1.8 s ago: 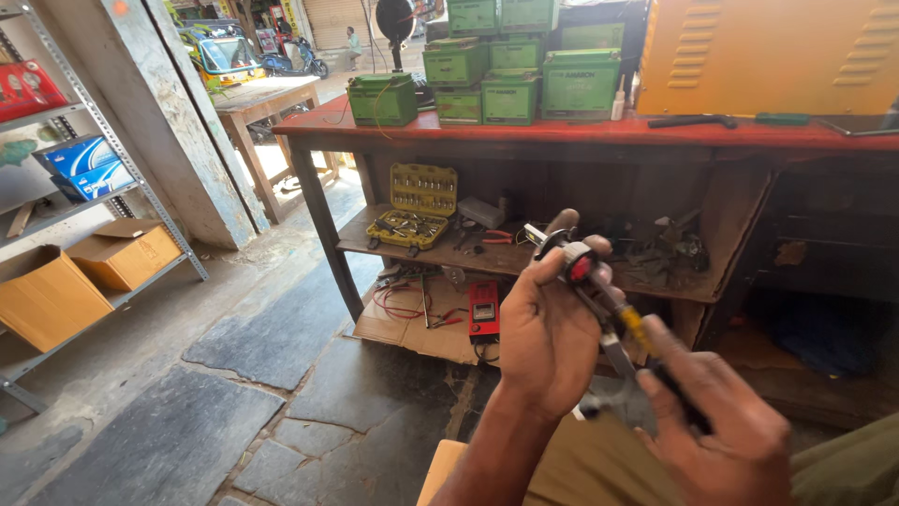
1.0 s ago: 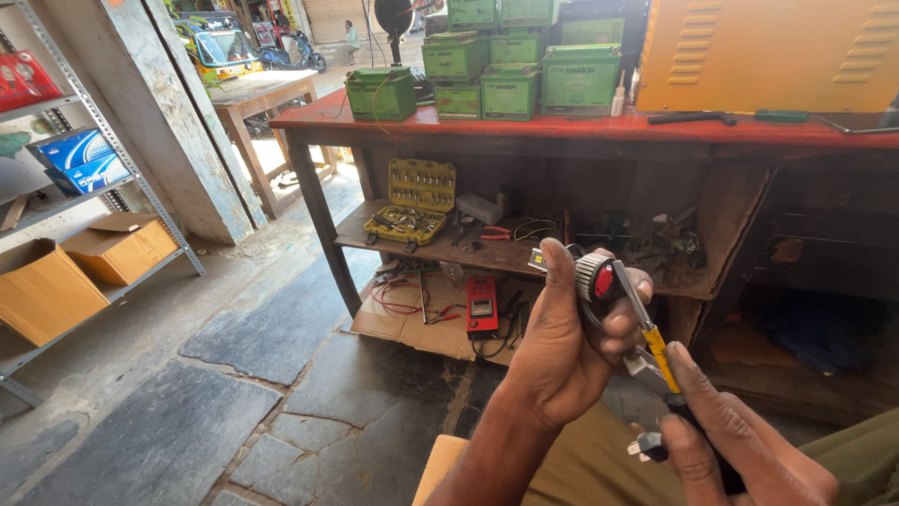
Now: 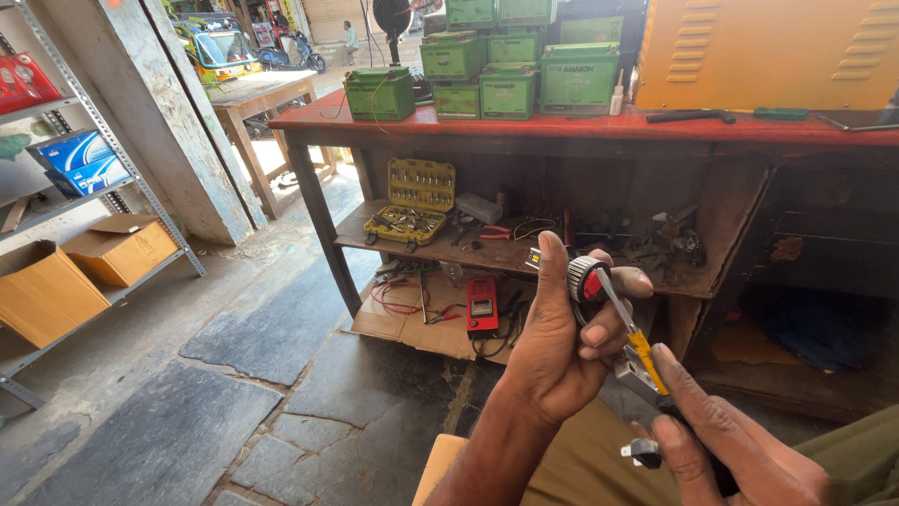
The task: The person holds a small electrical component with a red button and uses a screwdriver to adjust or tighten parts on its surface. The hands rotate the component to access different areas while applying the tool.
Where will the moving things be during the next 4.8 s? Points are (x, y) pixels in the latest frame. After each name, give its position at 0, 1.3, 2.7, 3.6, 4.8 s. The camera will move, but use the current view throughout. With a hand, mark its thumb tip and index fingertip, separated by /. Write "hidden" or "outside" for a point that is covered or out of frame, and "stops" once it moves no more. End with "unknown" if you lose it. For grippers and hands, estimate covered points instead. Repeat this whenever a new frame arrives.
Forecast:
LED bulb with red cap and wired driver box: (584, 280) (530, 268) (508, 287) (515, 290) (524, 276)
yellow and black screwdriver: (648, 361) (617, 332) (599, 385) (599, 398) (598, 358)
left hand: (535, 240)/(601, 263) (553, 246)/(554, 269) (491, 246)/(526, 266) (515, 255)/(537, 288) (531, 250)/(586, 266)
right hand: (666, 413)/(668, 362) (638, 373)/(617, 333) (610, 432)/(616, 372) (621, 439)/(616, 388) (643, 415)/(612, 364)

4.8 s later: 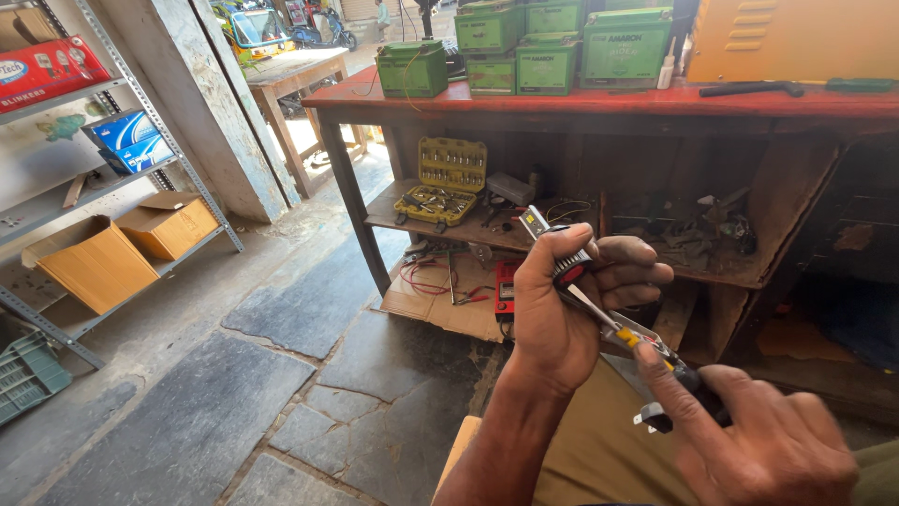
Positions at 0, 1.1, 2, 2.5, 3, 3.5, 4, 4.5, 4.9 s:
LED bulb with red cap and wired driver box: (563, 259) (568, 270) (548, 286) (538, 287) (540, 282) (551, 265) (550, 266) (569, 273) (576, 276)
yellow and black screwdriver: (641, 346) (642, 376) (628, 385) (617, 381) (617, 371) (627, 354) (735, 374) (634, 362) (634, 363)
left hand: (572, 230)/(633, 248) (545, 233)/(589, 249) (549, 268)/(573, 277) (521, 261)/(561, 272) (527, 249)/(566, 262) (540, 227)/(577, 256) (527, 224)/(572, 257) (551, 232)/(598, 261) (561, 233)/(606, 262)
right hand: (688, 406)/(656, 353) (670, 425)/(663, 368) (659, 429)/(643, 380) (633, 428)/(635, 369) (642, 417)/(621, 365) (660, 391)/(623, 356) (720, 411)/(747, 367) (657, 426)/(662, 373) (658, 425)/(663, 372)

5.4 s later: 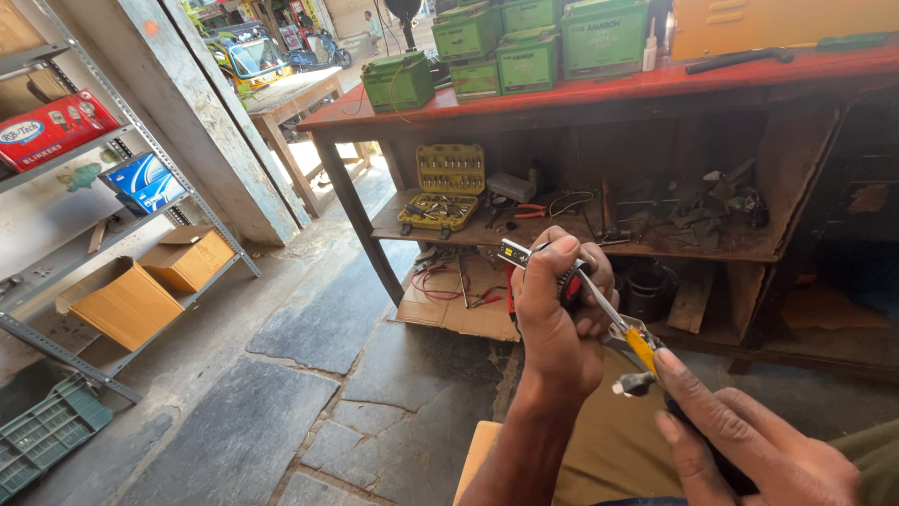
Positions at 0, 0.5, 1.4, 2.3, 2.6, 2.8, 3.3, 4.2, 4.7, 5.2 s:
LED bulb with red cap and wired driver box: (553, 275) (541, 270) (530, 269) (507, 255) (516, 256) (522, 269) (471, 267) (538, 273) (578, 290) (601, 301)
yellow and black screwdriver: (645, 353) (636, 343) (673, 347) (613, 350) (593, 355) (580, 360) (572, 403) (627, 396) (650, 408) (670, 418)
left hand: (563, 241)/(570, 272) (551, 239)/(547, 267) (503, 226)/(544, 253) (459, 230)/(524, 229) (483, 220)/(536, 233) (496, 232)/(541, 250) (449, 232)/(466, 231) (525, 229)/(553, 252) (579, 251)/(599, 273) (616, 275)/(628, 293)
right hand: (667, 416)/(669, 361) (682, 398)/(652, 348) (691, 397)/(699, 339) (666, 415)/(661, 357) (629, 410)/(632, 356) (624, 420)/(603, 345) (600, 456)/(584, 380) (653, 442)/(636, 366) (683, 444)/(652, 361) (687, 453)/(662, 365)

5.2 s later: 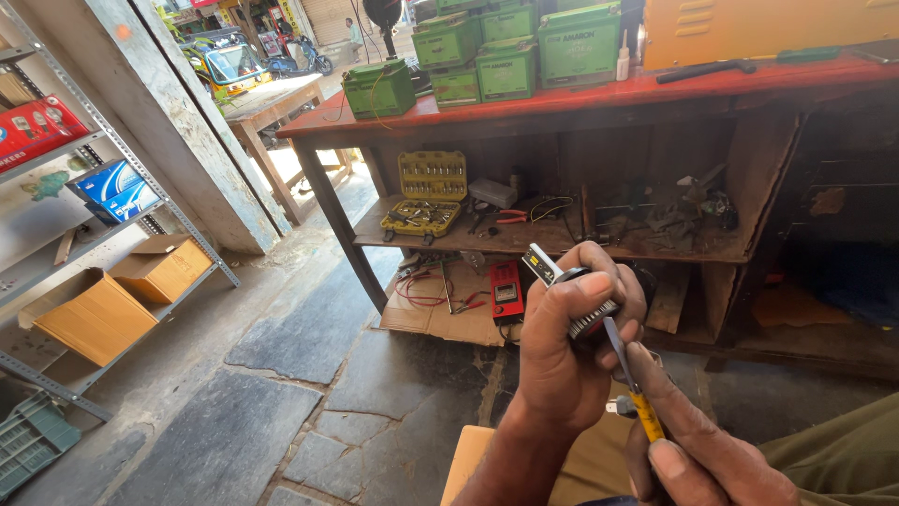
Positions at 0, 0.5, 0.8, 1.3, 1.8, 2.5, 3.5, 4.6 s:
LED bulb with red cap and wired driver box: (579, 305) (590, 310) (588, 311) (583, 306) (582, 297) (568, 286) (607, 308) (559, 305)
yellow and black screwdriver: (648, 417) (653, 415) (658, 411) (647, 397) (633, 388) (656, 362) (640, 398) (623, 399)
left hand: (592, 280)/(604, 297) (604, 288)/(611, 304) (617, 297)/(623, 306) (609, 289)/(610, 304) (611, 284)/(604, 301) (578, 252)/(591, 290) (599, 261)/(635, 297) (586, 296)/(588, 302)
right hand: (664, 451)/(639, 366) (668, 438)/(651, 358) (668, 437)/(651, 363) (652, 415)/(638, 345) (632, 396)/(626, 332) (647, 380)/(646, 309) (657, 407)/(616, 336) (629, 408)/(605, 335)

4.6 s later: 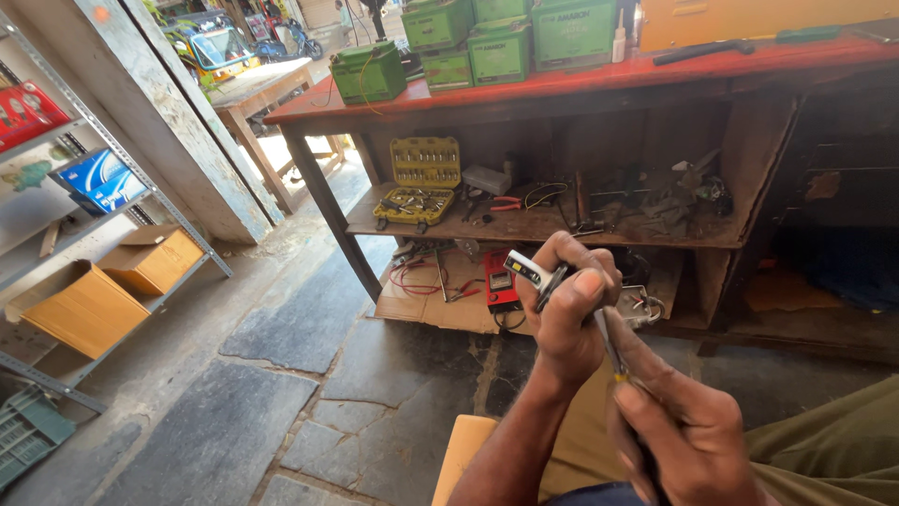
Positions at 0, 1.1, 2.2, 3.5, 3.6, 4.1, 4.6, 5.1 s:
LED bulb with red cap and wired driver box: (559, 288) (586, 261) (616, 288) (596, 262) (602, 274) (577, 264) (585, 280) (593, 292)
yellow and black screwdriver: (622, 382) hidden (668, 378) (640, 329) (650, 332) (682, 357) (650, 372) (645, 375)
left hand: (587, 279)/(588, 285) (616, 243)/(616, 267) (643, 266)/(650, 294) (623, 247)/(621, 269) (609, 239)/(613, 267) (553, 215)/(592, 253) (548, 225)/(624, 263) (554, 232)/(634, 278)
right hand: (628, 392)/(605, 318) (672, 342)/(680, 278) (672, 391)/(668, 319) (646, 333)/(632, 282) (644, 333)/(649, 278) (670, 364)/(681, 290) (651, 382)/(641, 312) (646, 387)/(634, 317)

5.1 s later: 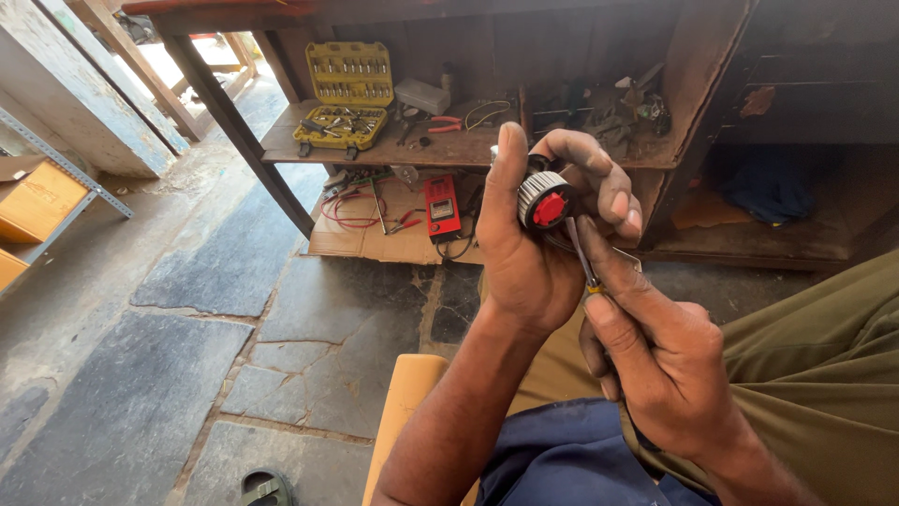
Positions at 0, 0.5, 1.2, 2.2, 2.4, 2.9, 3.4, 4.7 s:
LED bulb with red cap and wired driver box: (544, 201) (525, 219) (528, 225) (527, 199) (528, 200) (570, 221) (576, 212) (551, 201)
yellow and black screwdriver: (596, 291) (610, 341) (618, 342) (592, 305) (591, 306) (613, 300) (625, 280) (620, 262)
left hand: (497, 129)/(591, 181) (525, 183)/(557, 215) (529, 188)/(558, 224) (500, 139)/(550, 187) (503, 138)/(552, 189) (569, 166)/(597, 220) (594, 171)/(614, 207) (575, 170)/(595, 176)
right hand: (597, 303)/(586, 229) (616, 305)/(561, 243) (605, 316)/(568, 248) (570, 317)/(578, 259) (564, 322)/(577, 262) (581, 305)/(606, 246) (621, 283)/(613, 241) (600, 296)/(623, 219)

